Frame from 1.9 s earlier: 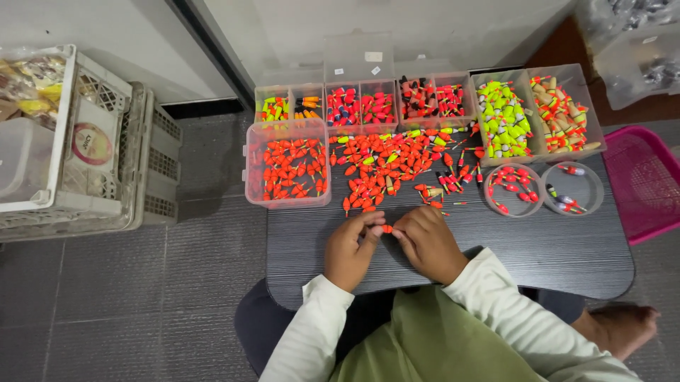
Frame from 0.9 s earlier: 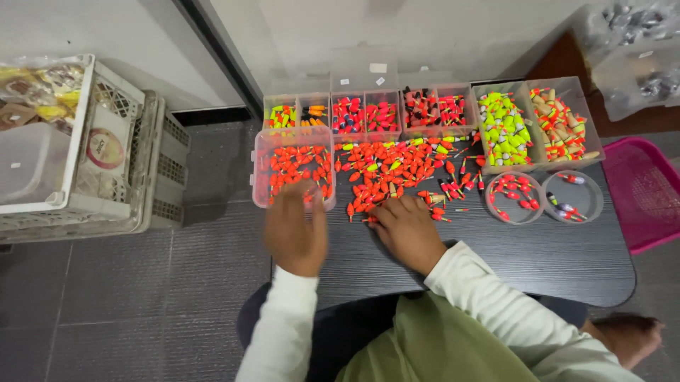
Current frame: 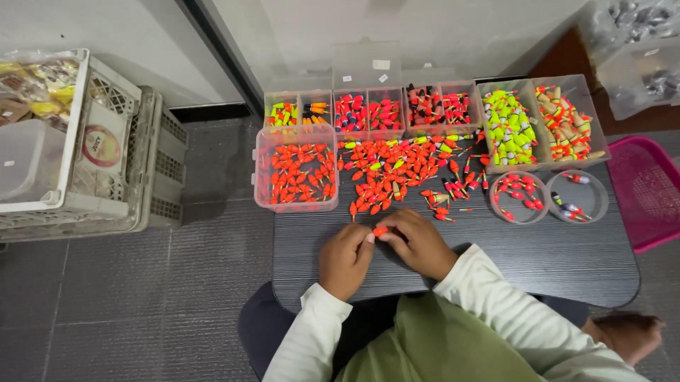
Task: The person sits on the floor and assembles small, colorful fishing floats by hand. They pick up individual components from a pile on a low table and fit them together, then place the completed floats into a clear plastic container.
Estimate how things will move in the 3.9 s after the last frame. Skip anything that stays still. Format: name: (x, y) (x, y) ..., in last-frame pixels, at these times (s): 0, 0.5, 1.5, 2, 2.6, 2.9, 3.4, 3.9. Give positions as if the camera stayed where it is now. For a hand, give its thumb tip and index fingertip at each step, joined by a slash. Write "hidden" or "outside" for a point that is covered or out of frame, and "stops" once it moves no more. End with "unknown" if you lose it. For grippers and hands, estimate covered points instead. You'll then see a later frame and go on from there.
left hand: (370, 233)/(375, 241) (372, 236)/(375, 244) (368, 233)/(372, 244) (369, 234)/(374, 246) (368, 233)/(373, 244) (367, 233)/(371, 244) (311, 182)/(305, 189) (376, 221)/(376, 220)
right hand: (380, 234)/(377, 224) (383, 232)/(381, 232) (376, 240)/(374, 228) (380, 235)/(376, 234) (379, 237)/(375, 232) (377, 240)/(374, 229) (387, 210)/(387, 200) (384, 224)/(375, 216)

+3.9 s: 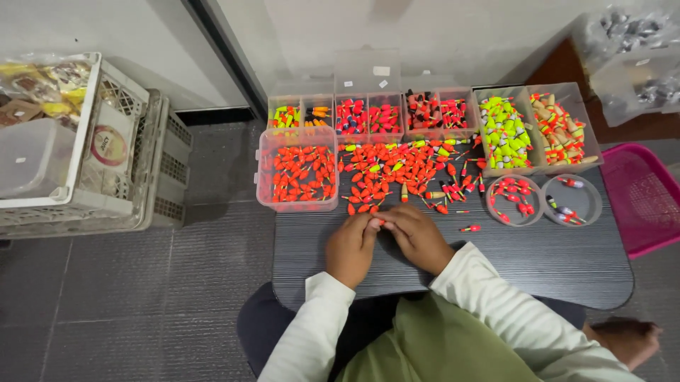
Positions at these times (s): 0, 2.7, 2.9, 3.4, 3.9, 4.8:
right hand: (385, 224)/(376, 217) (385, 217)/(376, 207) (385, 222)/(377, 207) (387, 220)/(378, 208) (396, 208)/(388, 195) (382, 228)/(383, 223)

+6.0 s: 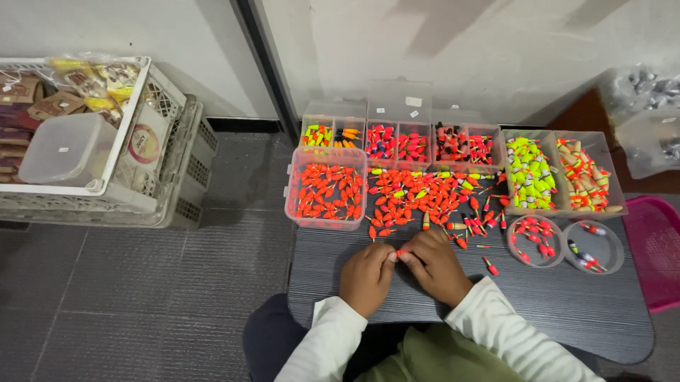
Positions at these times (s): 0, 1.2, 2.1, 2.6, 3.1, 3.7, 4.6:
left hand: (391, 255)/(391, 262) (390, 252)/(393, 257) (391, 252)/(393, 257) (360, 221)/(357, 221) (399, 248)/(391, 243) (400, 255)/(396, 245) (398, 251)/(396, 250)
right hand: (403, 255)/(400, 257) (402, 259)/(401, 241) (401, 259)/(398, 247) (407, 237)/(407, 225) (404, 247)/(402, 240) (403, 249)/(401, 252) (406, 249)/(405, 254)

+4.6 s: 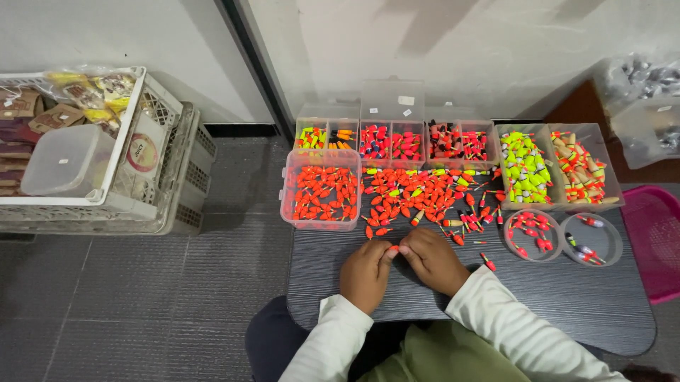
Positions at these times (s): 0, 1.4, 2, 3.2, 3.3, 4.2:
left hand: (394, 250)/(393, 249) (399, 260)/(396, 246) (398, 256)/(395, 248) (380, 245)/(364, 231) (376, 247)/(367, 237) (374, 245)/(377, 243)
right hand: (402, 247)/(402, 253) (401, 255)/(402, 256) (403, 251)/(403, 255) (373, 208)/(367, 196) (381, 219)/(376, 209) (383, 244)/(382, 231)

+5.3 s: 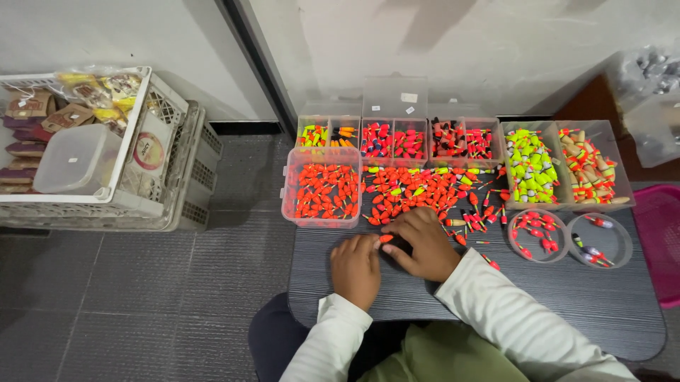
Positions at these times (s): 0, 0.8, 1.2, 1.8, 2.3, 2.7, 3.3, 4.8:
orange fishing float: hidden hidden hidden hidden hidden (376, 228) (390, 242) (389, 244)
left hand: (376, 244)/(378, 244) (376, 242)/(379, 243) (376, 242)/(379, 244) (376, 242)/(380, 244) (334, 218)/(335, 217) (364, 238)/(364, 233) (382, 244)/(383, 249) (380, 243)/(384, 252)
right hand: (383, 248)/(385, 232) (385, 244)/(387, 234) (384, 245)/(386, 235) (385, 248)/(386, 231) (384, 231)/(385, 221) (378, 233)/(378, 223) (389, 249)/(391, 235) (389, 248)/(387, 239)

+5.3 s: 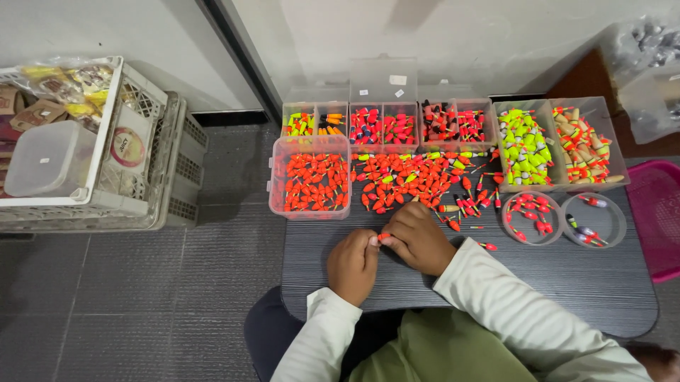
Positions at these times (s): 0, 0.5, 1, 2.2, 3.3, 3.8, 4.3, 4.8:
orange fishing float: hidden hidden hidden (371, 212) (396, 227) stops
left hand: (372, 237)/(377, 245) (370, 236)/(375, 241) (371, 234)/(376, 242) (369, 232)/(363, 228) (390, 224)/(395, 227) (396, 223)/(398, 225) (399, 227)/(397, 220) (391, 224)/(396, 223)
right hand: (380, 240)/(383, 233) (380, 245)/(380, 228) (381, 241)/(379, 230) (375, 217)/(379, 207) (402, 229)/(401, 231) stops

